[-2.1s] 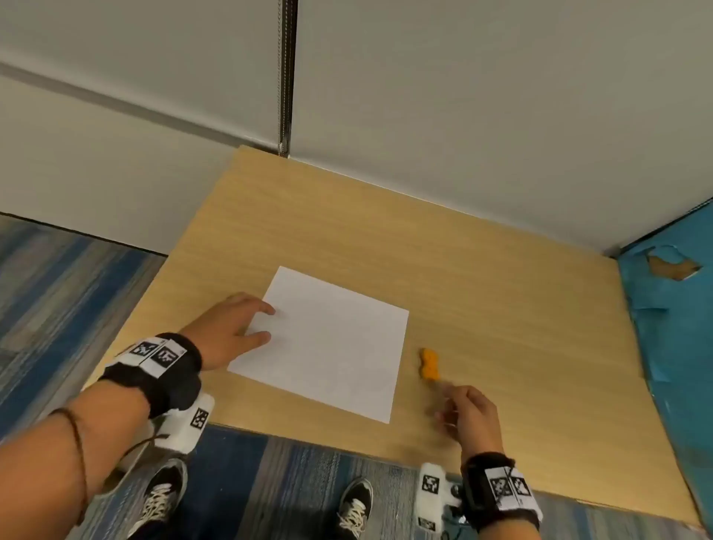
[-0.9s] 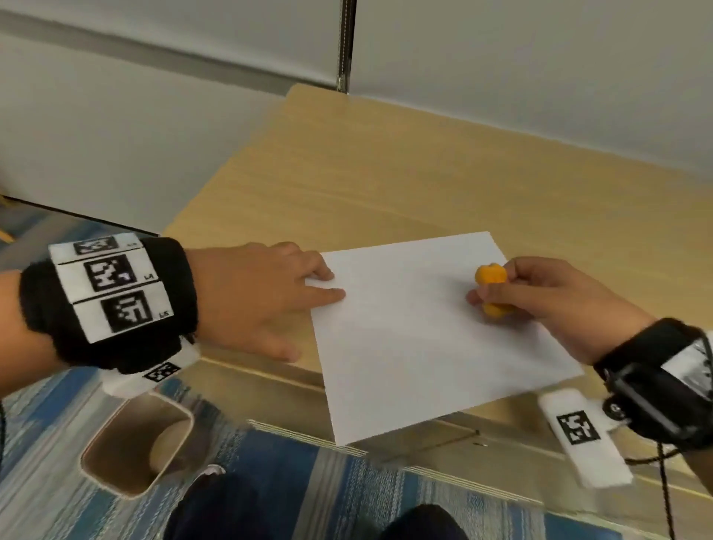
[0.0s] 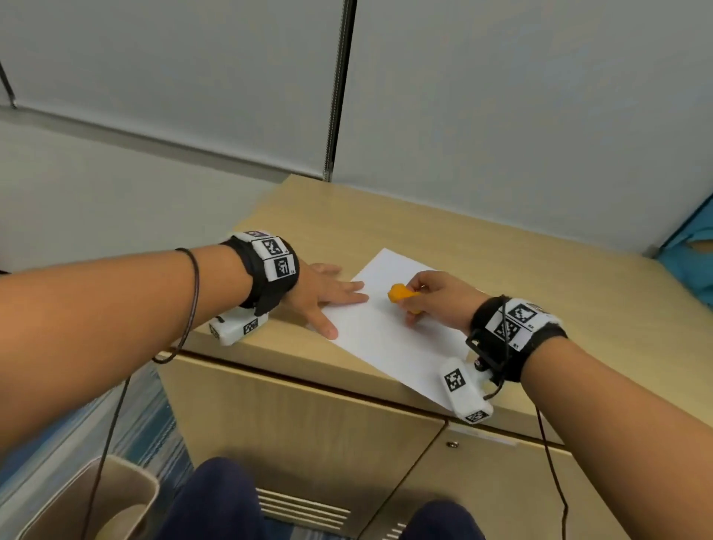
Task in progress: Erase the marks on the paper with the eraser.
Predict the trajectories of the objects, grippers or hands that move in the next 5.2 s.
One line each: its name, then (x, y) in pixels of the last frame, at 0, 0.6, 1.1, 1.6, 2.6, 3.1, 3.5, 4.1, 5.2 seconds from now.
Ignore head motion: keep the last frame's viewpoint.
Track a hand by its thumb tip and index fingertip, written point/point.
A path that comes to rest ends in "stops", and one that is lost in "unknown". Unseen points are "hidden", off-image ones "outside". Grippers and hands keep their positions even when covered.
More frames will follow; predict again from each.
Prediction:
white sheet of paper: (407, 325) (405, 311) (400, 316) (402, 317) (400, 319) (402, 320) (405, 315) (405, 321) (404, 322)
orange eraser: (403, 294) (359, 304) (356, 303) (351, 311) (360, 322) (369, 309) (368, 317) (383, 299) (382, 325)
left hand: (337, 337)/(367, 293) (336, 344)/(365, 291) (335, 344)/(365, 286) (333, 344)/(362, 289) (332, 345)/(362, 287) (334, 344)/(363, 284) (350, 341)/(381, 299) (345, 345)/(380, 291) (345, 347)/(382, 290)
right hand: (392, 302)/(405, 303) (348, 310)/(358, 303) (346, 308)/(368, 305) (344, 314)/(366, 312) (350, 333)/(371, 321) (360, 313)/(384, 309) (359, 326)/(382, 321) (374, 304)/(397, 305) (372, 332)/(394, 325)

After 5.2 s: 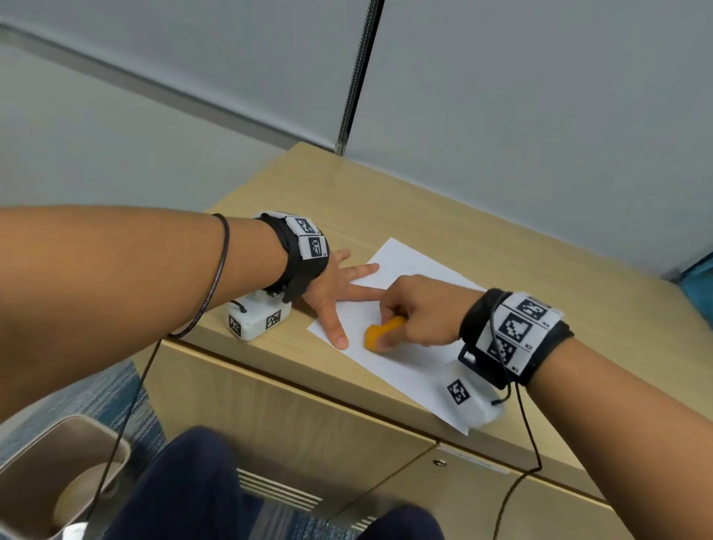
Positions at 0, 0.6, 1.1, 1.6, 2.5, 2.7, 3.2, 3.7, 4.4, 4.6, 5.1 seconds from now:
orange eraser: (382, 332) (359, 326) (366, 309) (385, 317) (398, 321) (393, 324) (403, 321) (401, 330) (404, 346) (401, 336) (403, 330)
left hand: (337, 349)/(385, 288) (336, 352)/(378, 296) (334, 351)/(380, 291) (335, 351)/(385, 285) (355, 364)/(409, 305) (355, 363)/(408, 302) stops
right hand: (370, 337)/(395, 331) (352, 327)/(382, 327) (360, 308)/(388, 313) (374, 317)/(412, 322) (388, 322)/(410, 333) (384, 325)/(413, 335) (393, 319)/(427, 328) (392, 330)/(430, 334) (395, 351)/(428, 355) (394, 343)/(422, 347) (392, 340)/(420, 341)

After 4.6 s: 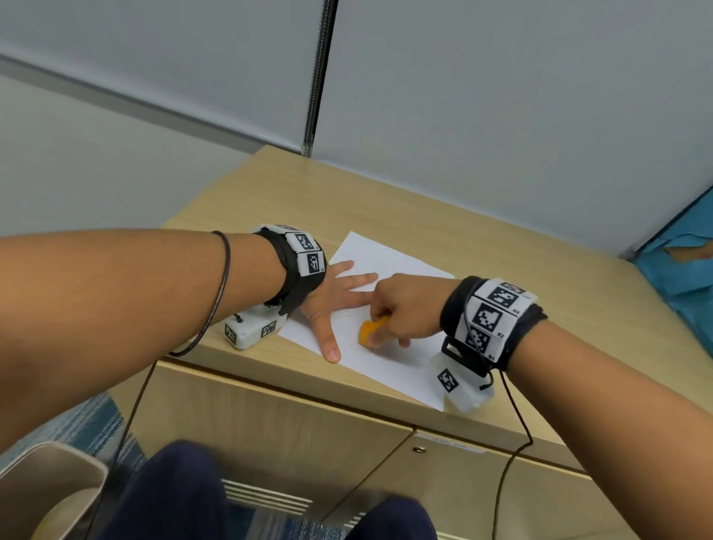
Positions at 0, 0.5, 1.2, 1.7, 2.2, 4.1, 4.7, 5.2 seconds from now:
orange eraser: (372, 330) (374, 324) (391, 321) (370, 345) (388, 323) (393, 355) (399, 323) (394, 327)
left hand: (328, 360)/(383, 294) (329, 360)/(383, 294) (353, 360)/(397, 300) (348, 365)/(392, 303) (348, 368)/(396, 300) (346, 369)/(395, 297) (356, 354)/(405, 297) (360, 366)/(404, 301)
right hand: (365, 337)/(393, 339) (364, 334)/(391, 333) (382, 322)/(412, 331) (363, 344)/(402, 349) (378, 322)/(410, 329) (387, 359)/(417, 355) (389, 325)/(413, 340) (383, 328)/(407, 341)

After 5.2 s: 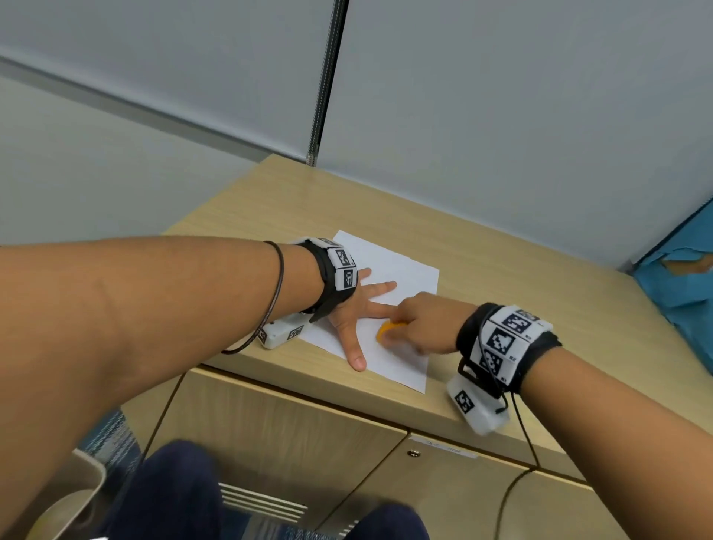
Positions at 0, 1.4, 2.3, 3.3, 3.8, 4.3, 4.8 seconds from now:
white sheet of paper: (370, 307) (370, 308) (370, 306) (372, 306) (349, 327) (329, 326) (334, 326)
orange eraser: (390, 331) (396, 335) (403, 328) (403, 355) (422, 312) (412, 318) (365, 348)
left hand: (356, 368)/(401, 306) (352, 368)/(405, 300) (354, 369)/(405, 299) (353, 370)/(406, 300) (336, 351)/(380, 335) (324, 344)/(378, 292) (337, 369)/(383, 306)
right hand: (379, 331)/(402, 344) (382, 346)/(401, 342) (390, 335)/(399, 338) (395, 362)/(421, 363) (413, 310)/(435, 326) (401, 323)/(409, 321) (354, 355)/(366, 348)

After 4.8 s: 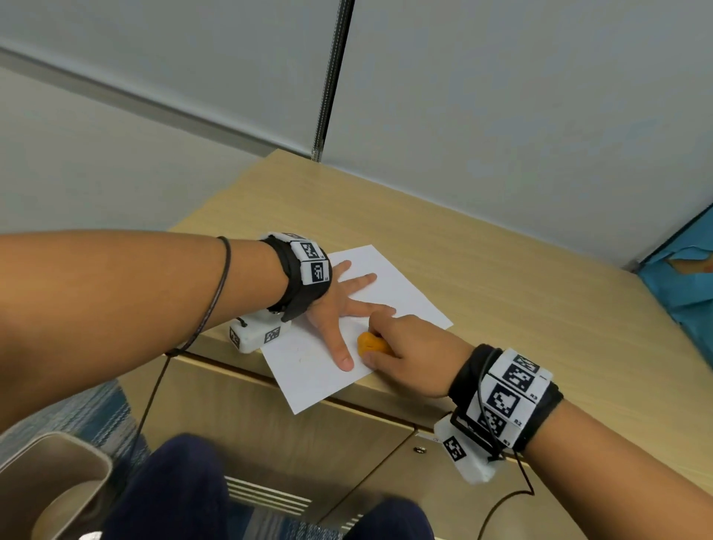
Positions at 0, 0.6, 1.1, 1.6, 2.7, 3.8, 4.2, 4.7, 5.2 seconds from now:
orange eraser: (373, 345) (370, 326) (378, 311) (361, 335) (355, 326) (360, 295) (359, 289) (361, 287) (340, 315)
left hand: (345, 365)/(391, 304) (344, 365)/(387, 298) (343, 367)/(384, 301) (340, 368)/(384, 297) (331, 350)/(377, 288) (332, 349)/(372, 285) (333, 347)/(370, 279) (329, 348)/(364, 282) (310, 340)/(347, 277)
right hand: (362, 352)/(374, 345) (361, 328)/(366, 326) (366, 315)/(379, 318) (351, 342)/(359, 340) (349, 324)/(366, 330) (350, 301)/(361, 303) (350, 297)/(363, 299) (353, 296)/(370, 299) (331, 323)/(352, 326)

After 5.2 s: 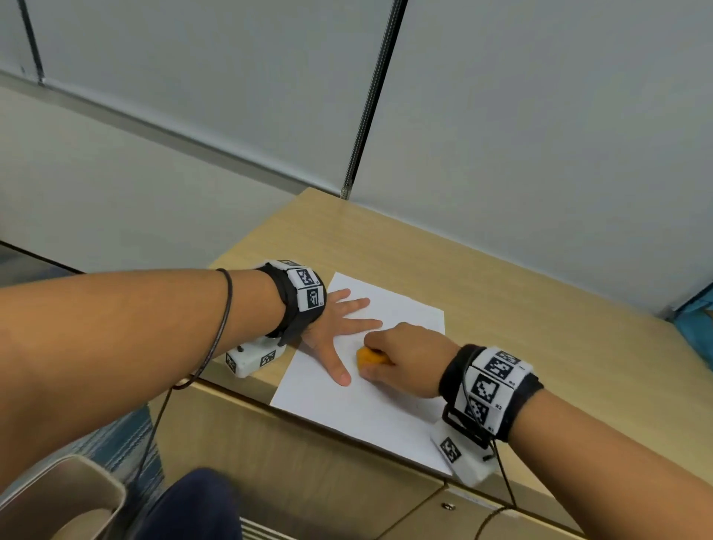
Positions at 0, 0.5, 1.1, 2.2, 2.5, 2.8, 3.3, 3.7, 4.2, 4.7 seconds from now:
white sheet of paper: (373, 367) (376, 366) (372, 370) (372, 370) (372, 371) (370, 369) (379, 382) (376, 384) (368, 360) (374, 375)
orange eraser: (371, 357) (394, 331) (367, 323) (360, 328) (361, 331) (355, 344) (374, 337) (350, 325) (340, 340) (339, 327)
left hand: (340, 382)/(377, 317) (341, 383)/(377, 316) (338, 382)/(373, 314) (339, 383)/(371, 312) (337, 383)/(371, 311) (339, 383)/(375, 310) (316, 375)/(358, 301) (314, 380)/(357, 303) stops
right hand: (362, 365)/(383, 370) (385, 332)/(402, 342) (360, 331)/(372, 332) (349, 335)/(357, 338) (350, 336)/(358, 340) (346, 353)/(358, 357) (362, 345)/(389, 346) (340, 336)/(349, 337) (328, 351)/(345, 349) (330, 338)/(349, 342)

